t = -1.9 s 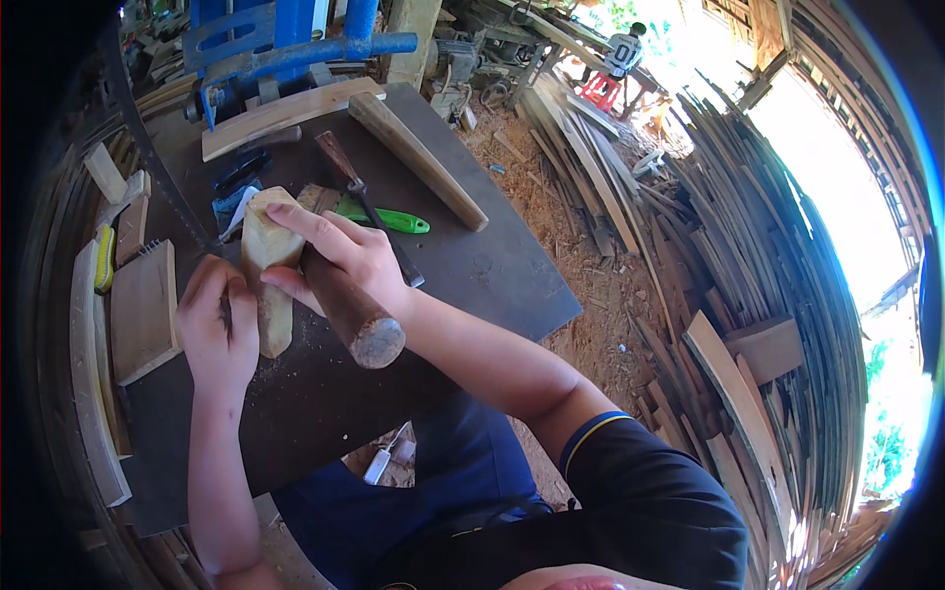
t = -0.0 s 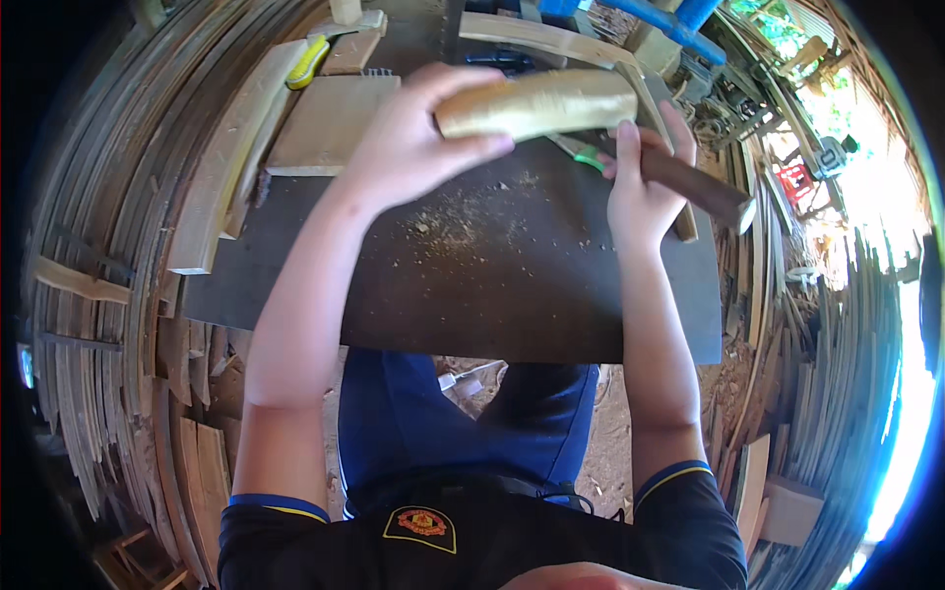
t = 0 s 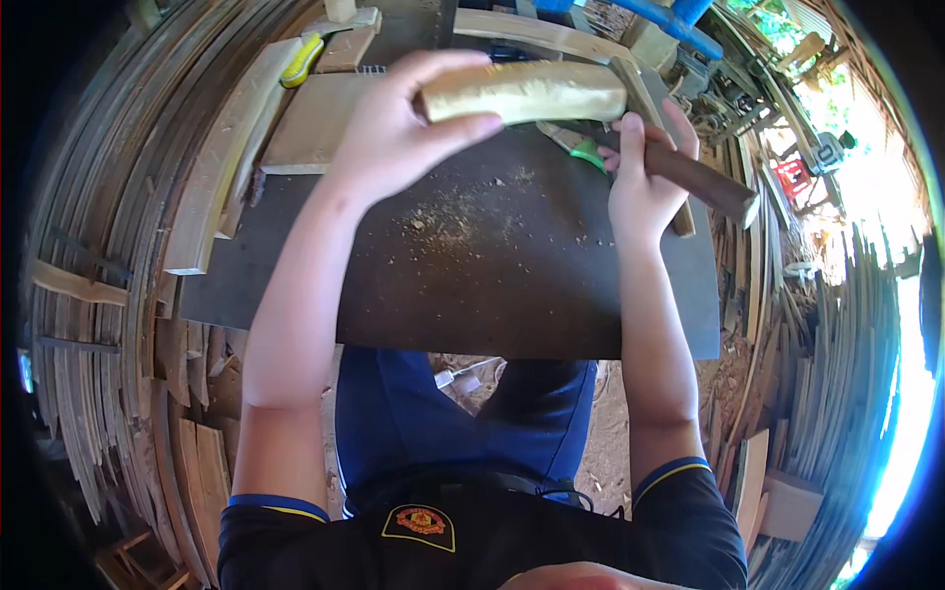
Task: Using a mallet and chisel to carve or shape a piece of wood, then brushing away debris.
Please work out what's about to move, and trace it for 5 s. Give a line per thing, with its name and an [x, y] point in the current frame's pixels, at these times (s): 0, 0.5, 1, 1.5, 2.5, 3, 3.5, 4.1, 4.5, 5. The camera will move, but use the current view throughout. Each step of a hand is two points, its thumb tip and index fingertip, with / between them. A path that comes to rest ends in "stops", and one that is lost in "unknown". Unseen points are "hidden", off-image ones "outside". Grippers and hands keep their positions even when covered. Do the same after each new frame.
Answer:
pale carved wood block: [523, 93] [462, 161] [456, 172] [468, 169] [495, 167] [448, 173] [455, 163] [452, 140] [431, 119] [418, 126]
large chisel with thick dark wooden handle: [661, 159] [706, 195] [674, 145] [541, 169] [658, 107] [484, 194] [468, 159] [634, 215] [702, 317] [701, 274]
left hand: [495, 135]/[487, 68] [483, 77]/[484, 51] [476, 75]/[502, 85] [449, 73]/[511, 102] [492, 22]/[544, 63] [431, 60]/[483, 82] [448, 62]/[492, 90] [495, 105]/[447, 51] [419, 64]/[400, 47] [391, 61]/[389, 36]
right hand: [622, 121]/[655, 107] [800, 151]/[743, 182] [822, 115]/[771, 181] [624, 70]/[626, 141] [804, 98]/[803, 130] [680, 96]/[670, 150] [541, 100]/[530, 157] [707, 209]/[700, 195] [649, 310]/[673, 286] [654, 241]/[635, 220]

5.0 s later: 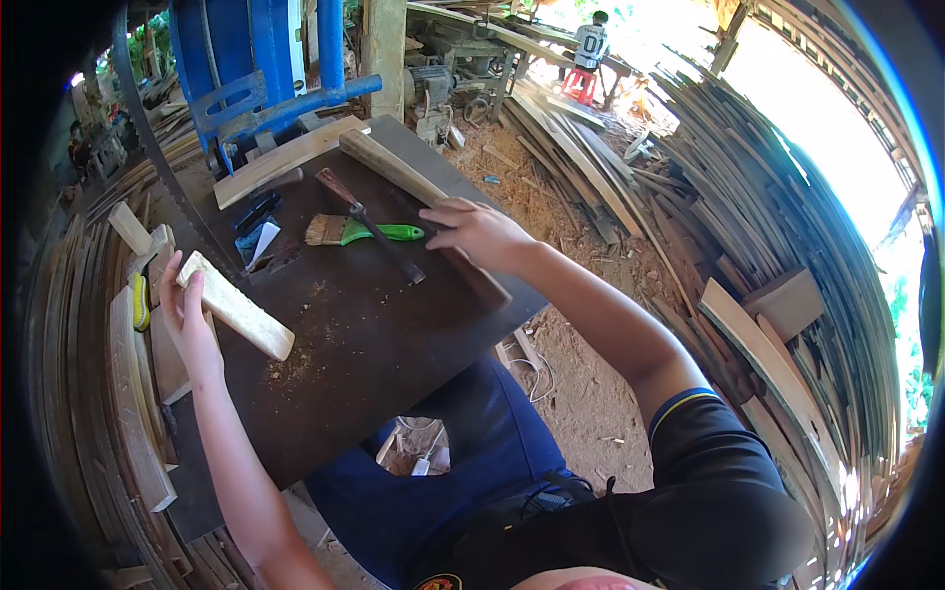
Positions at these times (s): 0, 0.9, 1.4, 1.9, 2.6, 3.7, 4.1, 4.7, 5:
pale carved wood block: [236, 307] [238, 286] [223, 279] [228, 286] [215, 286] [231, 314] [199, 303] [211, 293] [202, 305]
large chisel with thick dark wooden handle: [458, 257] [449, 286] stops
green-handled paintbrush: [362, 230] [362, 230] [364, 225] [284, 243] [285, 318] [230, 342] [231, 290] [408, 274] [433, 265]
slim chisel with reddish handle: [366, 221] [366, 221] [362, 230] [338, 255] stops
left hand: [189, 274]/[177, 254] [213, 267]/[208, 254] [198, 257]/[196, 246] [196, 279]/[205, 246] [170, 275]/[183, 244] [172, 266]/[197, 256] [146, 271]/[152, 261] [153, 266]/[153, 261] [136, 281]/[140, 266]
right hand: [453, 249]/[427, 247] [397, 221]/[391, 206] [395, 232]/[391, 198] [332, 232]/[310, 203] [323, 295]/[288, 290] [270, 319]/[259, 301] [267, 269]/[261, 245] [438, 259]/[430, 243] [460, 253]/[454, 238]

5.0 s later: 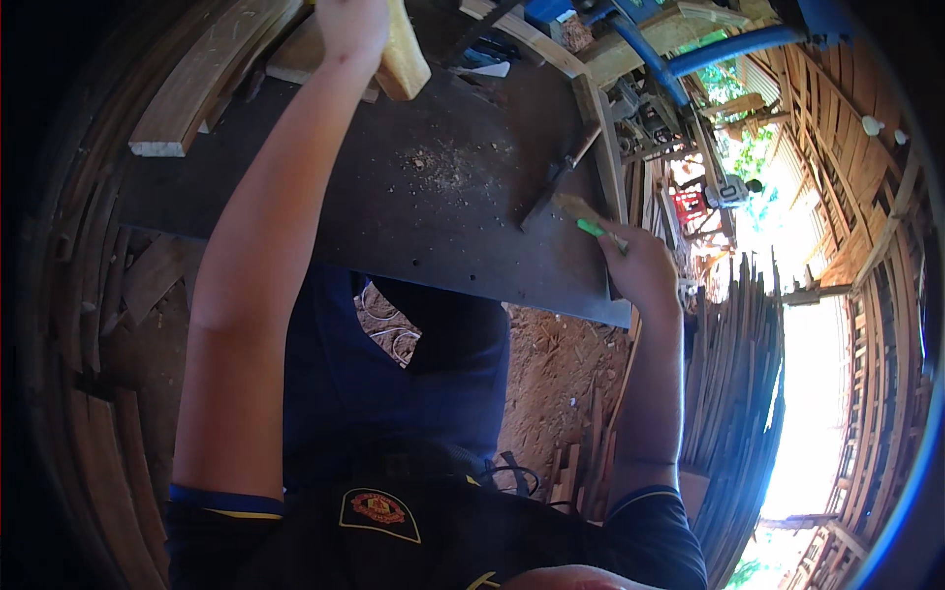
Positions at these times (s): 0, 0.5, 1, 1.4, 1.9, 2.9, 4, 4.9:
pale carved wood block: [399, 44] [377, 46] [382, 46] [378, 49] [369, 47] [403, 71] [355, 37] [333, 35]
green-handled paintbrush: [589, 226] [554, 146] [589, 171] [572, 130] [562, 169] [588, 279] [521, 341] [545, 164]
right hand: [602, 237]/[602, 222] [535, 180]/[556, 195] [582, 209]/[601, 213] [587, 161]/[598, 149] [587, 192]/[583, 174] [602, 297]/[599, 275] [526, 349]/[530, 329] [541, 161]/[547, 160]

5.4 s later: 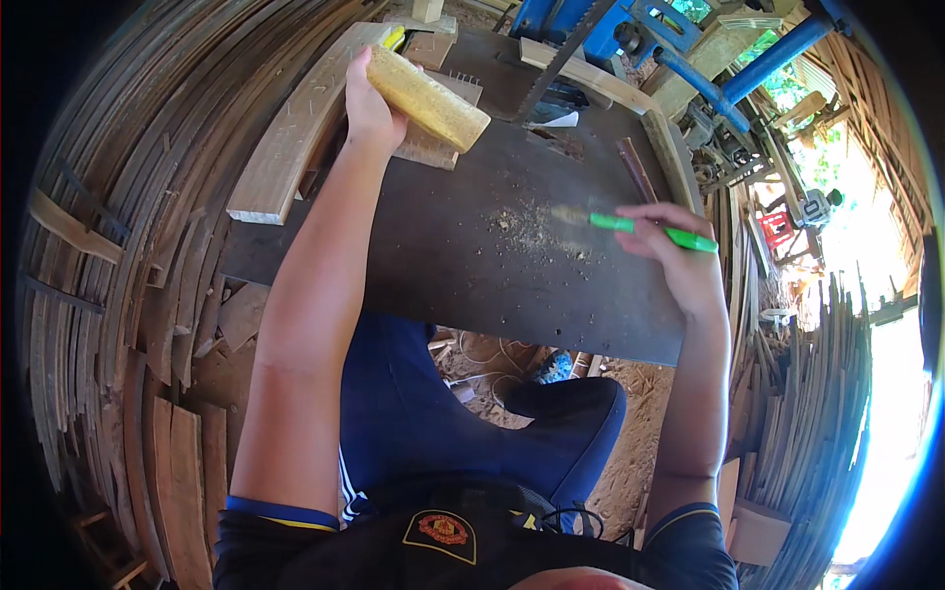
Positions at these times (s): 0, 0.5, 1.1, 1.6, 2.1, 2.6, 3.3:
pale carved wood block: [425, 100] [446, 94] [453, 98] [451, 96] [439, 94] [435, 103] [431, 97]
green-handled paintbrush: [628, 226] [616, 230] [604, 236] [577, 247] [535, 216] [507, 230] [597, 331]
left hand: [362, 47]/[389, 51] [363, 46]/[393, 44] [382, 35]/[413, 41] [373, 43]/[405, 40] [373, 48]/[401, 51] [368, 53]/[400, 55] [358, 43]/[397, 39]
right hand: [635, 221]/[625, 211] [604, 208]/[595, 212] [601, 210]/[594, 216] [564, 220]/[569, 234] [517, 199]/[524, 210] [491, 217]/[506, 231] [567, 317]/[571, 324]

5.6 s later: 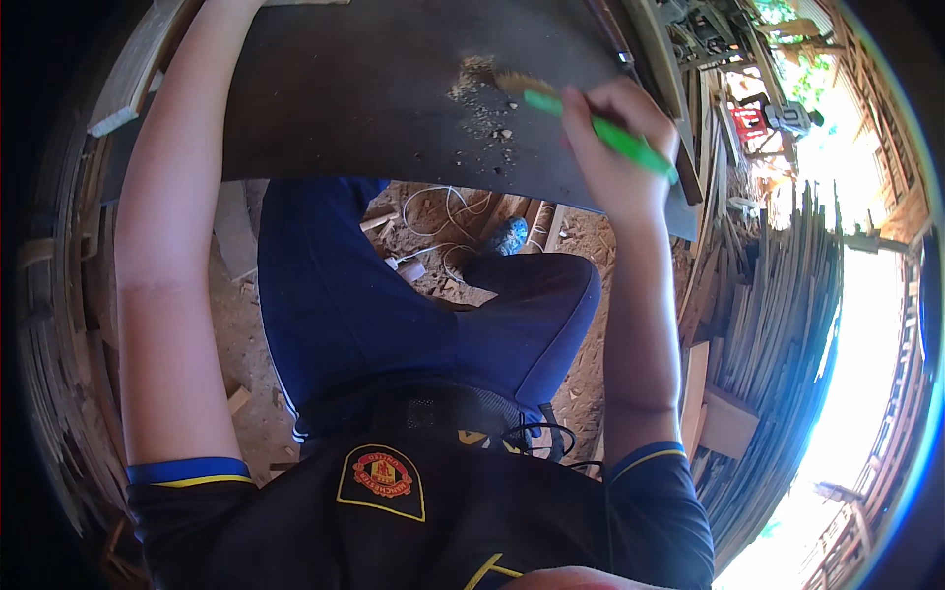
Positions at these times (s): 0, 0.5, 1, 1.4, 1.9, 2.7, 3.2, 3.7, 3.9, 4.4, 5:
green-handled paintbrush: [582, 119] [607, 112] [546, 180] [675, 208] [625, 200] [606, 232] [578, 93] [661, 148] [620, 240] [678, 183] [682, 140]
right hand: [564, 103]/[582, 114] [595, 91]/[604, 114] [537, 151]/[560, 164] [671, 196]/[668, 214] [629, 188]/[632, 207] [569, 182]/[593, 211] [576, 64]/[572, 83] [653, 129]/[634, 137] [641, 175]/[627, 198] [686, 167]/[670, 171] [695, 108]/[667, 128]

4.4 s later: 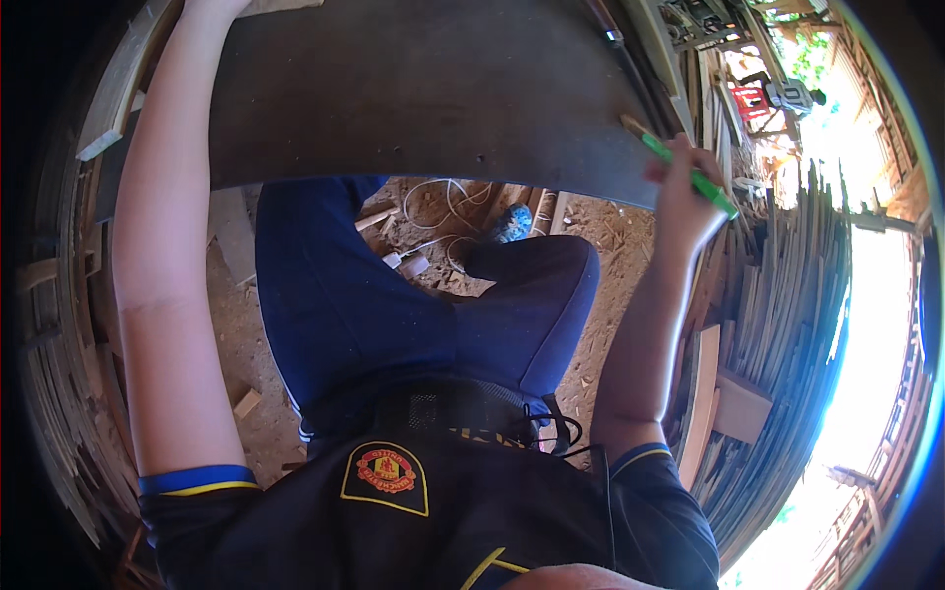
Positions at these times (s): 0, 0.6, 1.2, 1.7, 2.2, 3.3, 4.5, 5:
green-handled paintbrush: [676, 164] [678, 119] [683, 90] [634, 32] [551, 35] outside [474, 48] [558, 83]
right hand: [684, 147]/[667, 152] [690, 86]/[662, 108] [690, 43]/[660, 65] [625, 1]/[625, 32] outside/[531, 17] outside [424, 12]/[424, 37] [521, 7]/[510, 36]

